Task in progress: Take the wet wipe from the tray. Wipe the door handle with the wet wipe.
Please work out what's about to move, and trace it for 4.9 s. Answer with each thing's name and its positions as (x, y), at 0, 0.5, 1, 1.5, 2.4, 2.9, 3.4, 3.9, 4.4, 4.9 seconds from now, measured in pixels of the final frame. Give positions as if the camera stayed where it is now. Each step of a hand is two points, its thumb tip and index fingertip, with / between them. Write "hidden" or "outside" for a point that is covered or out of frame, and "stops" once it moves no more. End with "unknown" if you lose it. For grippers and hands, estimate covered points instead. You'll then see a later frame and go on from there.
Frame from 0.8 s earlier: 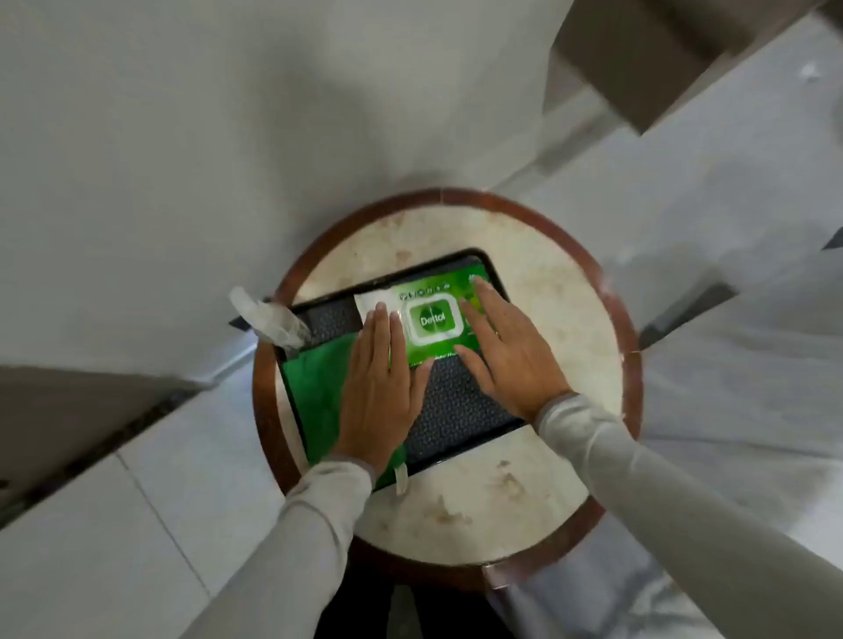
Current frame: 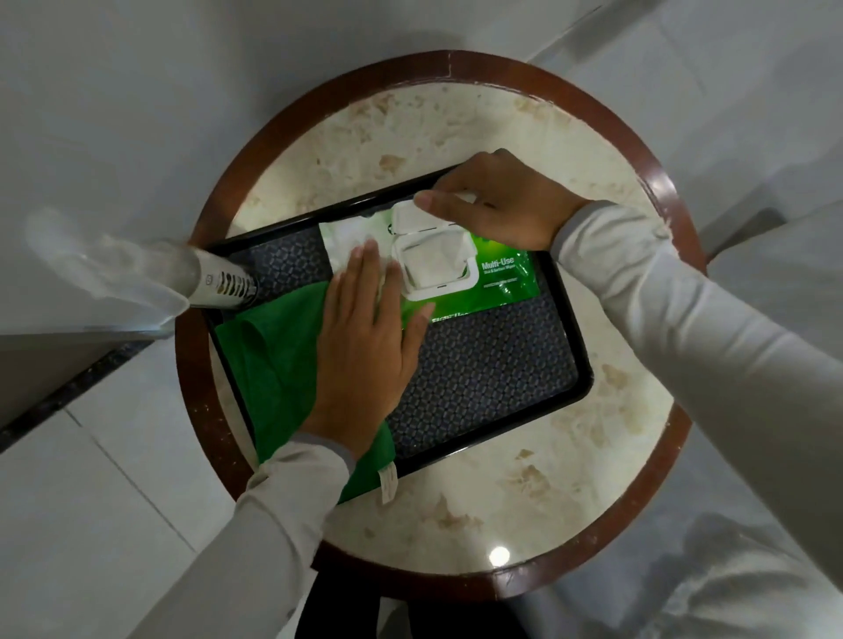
white wet wipe: (435, 260) (433, 256) (388, 324) hidden hidden hidden hidden hidden hidden hidden
green wipes pack with flip lid: (432, 264) (437, 268) (425, 252) (361, 310) stops
left hand: (422, 302)/(381, 264) (410, 272)/(399, 263) (370, 336)/(351, 330) unknown
right hand: (419, 190)/(463, 228) (413, 203)/(428, 228) (437, 300)/(436, 287) unknown

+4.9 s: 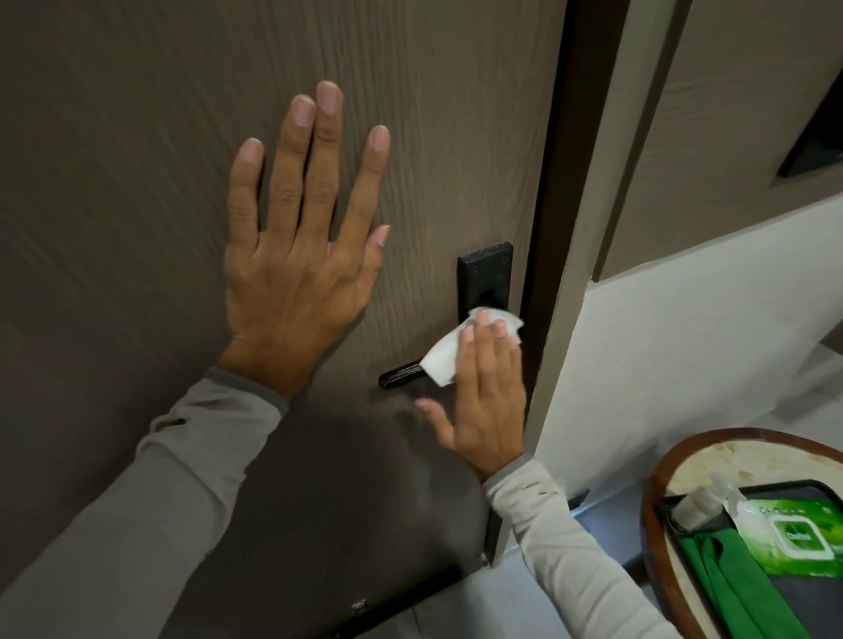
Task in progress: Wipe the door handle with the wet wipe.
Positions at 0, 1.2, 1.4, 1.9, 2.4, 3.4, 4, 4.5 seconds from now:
white wet wipe: (461, 345) (509, 328) (485, 336) (397, 377) (477, 333) (404, 369) (460, 359) (737, 406)
left hand: (372, 213)/(354, 128) (392, 236)/(376, 143) (392, 236)/(376, 144) (392, 233)/(377, 141) (393, 236)/(379, 146) (393, 235)/(379, 142) (390, 231)/(378, 136) (728, 398)/(681, 391)
right hand: (407, 387)/(467, 321) (419, 386)/(512, 320) (421, 382)/(490, 310) (346, 404)/(382, 365) (419, 378)/(489, 316) (378, 386)/(380, 351) (421, 402)/(450, 357) (769, 390)/(722, 379)

